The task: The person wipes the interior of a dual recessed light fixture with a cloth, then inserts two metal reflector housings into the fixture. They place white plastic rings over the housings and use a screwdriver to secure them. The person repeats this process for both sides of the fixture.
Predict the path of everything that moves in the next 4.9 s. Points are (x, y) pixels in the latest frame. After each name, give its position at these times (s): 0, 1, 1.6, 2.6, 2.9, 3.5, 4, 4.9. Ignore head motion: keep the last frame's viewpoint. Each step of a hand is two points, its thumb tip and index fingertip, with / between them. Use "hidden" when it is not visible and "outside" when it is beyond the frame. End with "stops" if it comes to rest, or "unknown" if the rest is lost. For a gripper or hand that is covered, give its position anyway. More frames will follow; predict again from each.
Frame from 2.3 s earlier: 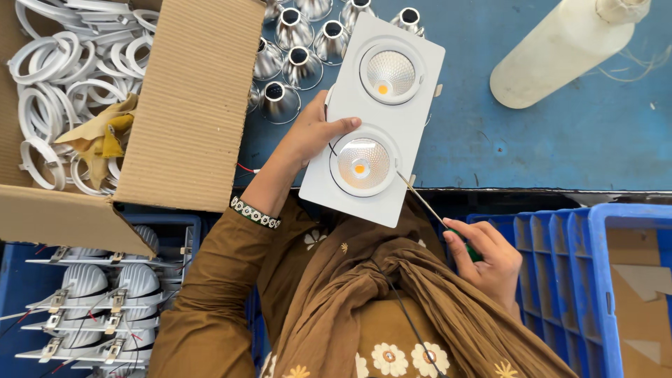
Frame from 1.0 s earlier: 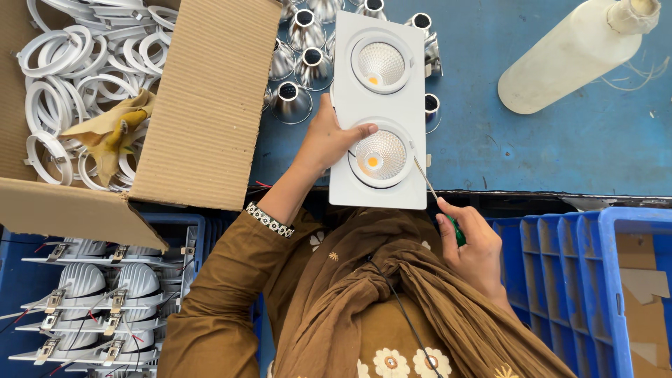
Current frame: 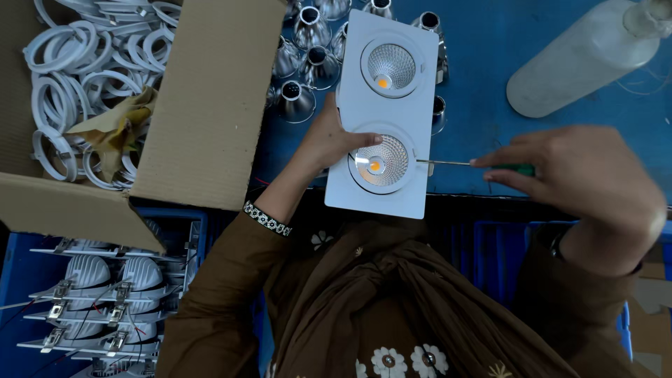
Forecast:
white dual recessed light fixture: (383, 114) (376, 116) (382, 118) (390, 118) (393, 117) (409, 109) stops
green-handled screwdriver: (475, 165) (447, 166) (464, 191) (439, 215) (440, 213) (475, 236) (466, 232) (440, 219)
white plastic ring: (380, 161) (368, 159) (375, 161) (385, 162) (388, 160) (420, 149) stops
left hand: (381, 141)/(353, 93) (366, 136)/(349, 96) (373, 138)/(352, 96) (381, 137)/(358, 90) (382, 131)/(360, 91) (386, 113)/(377, 102) (403, 123)/(393, 102) (399, 123)/(399, 111)
right hand: (488, 183)/(480, 165) (460, 176)/(458, 171) (482, 199)/(473, 189) (445, 223)/(447, 219) (447, 217)/(448, 212) (476, 254)/(478, 227) (472, 254)/(467, 226) (441, 240)/(446, 218)

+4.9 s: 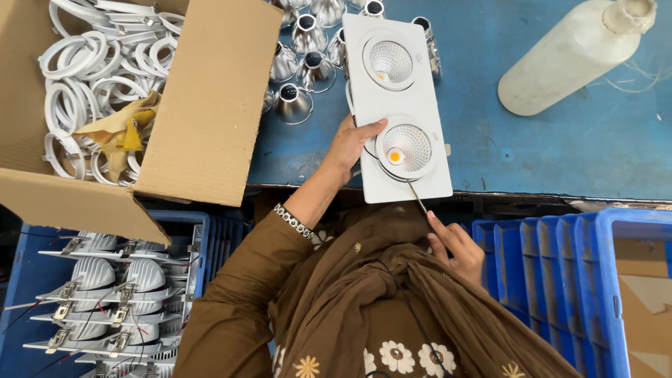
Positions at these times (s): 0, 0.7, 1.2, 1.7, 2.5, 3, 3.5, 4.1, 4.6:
green-handled screwdriver: (426, 213) (414, 203) (419, 197) (417, 187) (419, 175) (434, 174) (479, 231) (466, 112) (466, 112)
left hand: (385, 122)/(386, 112) (384, 120)/(386, 110) (384, 121)/(385, 112) (386, 123)/(389, 114) (383, 119)/(385, 109) (390, 121)/(388, 107) (390, 121)/(386, 108) (381, 125)/(382, 115) (353, 118)/(333, 99)
right hand: (429, 234)/(432, 211) (423, 223)/(414, 196) (424, 219)/(421, 196) (421, 208)/(423, 187) (432, 200)/(422, 178) (448, 197)/(437, 172) (483, 235)/(482, 224) (431, 189)/(444, 112) (432, 146)/(420, 132)

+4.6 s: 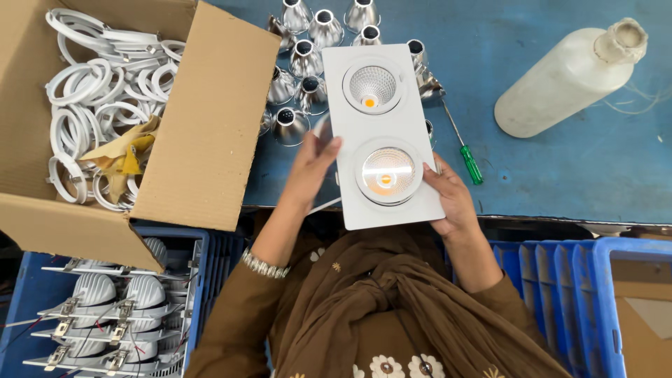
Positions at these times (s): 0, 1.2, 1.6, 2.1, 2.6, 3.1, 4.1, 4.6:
white dual recessed light fixture: (380, 134) (383, 131) (385, 140) (394, 140) (394, 143) (392, 142) (397, 145) (397, 144)
white plastic ring: (387, 172) (297, 151) (291, 164) (294, 157) (294, 157) (294, 157) (300, 174) (411, 183)
left hand: (345, 140)/(328, 120) (275, 161)/(304, 129) (309, 184)/(289, 145) (379, 176)/(353, 132) (381, 174)/(367, 140) (374, 175)/(362, 143) (319, 199)/(291, 149) (417, 221)/(416, 148)
right hand: (426, 166)/(415, 151) (417, 172)/(413, 151) (422, 182)/(419, 157) (431, 184)/(425, 165) (439, 170)/(427, 170) (435, 169)/(427, 166) (443, 171)/(429, 167) (444, 172)/(429, 165)

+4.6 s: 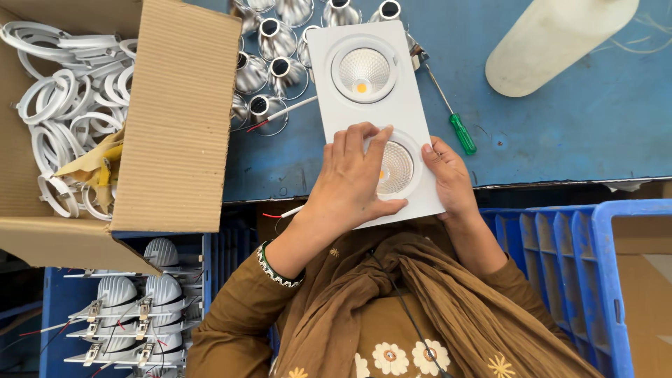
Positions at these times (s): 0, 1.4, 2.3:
left hand: (399, 204)/(387, 126) (440, 167)/(395, 95) (347, 150)/(353, 134)

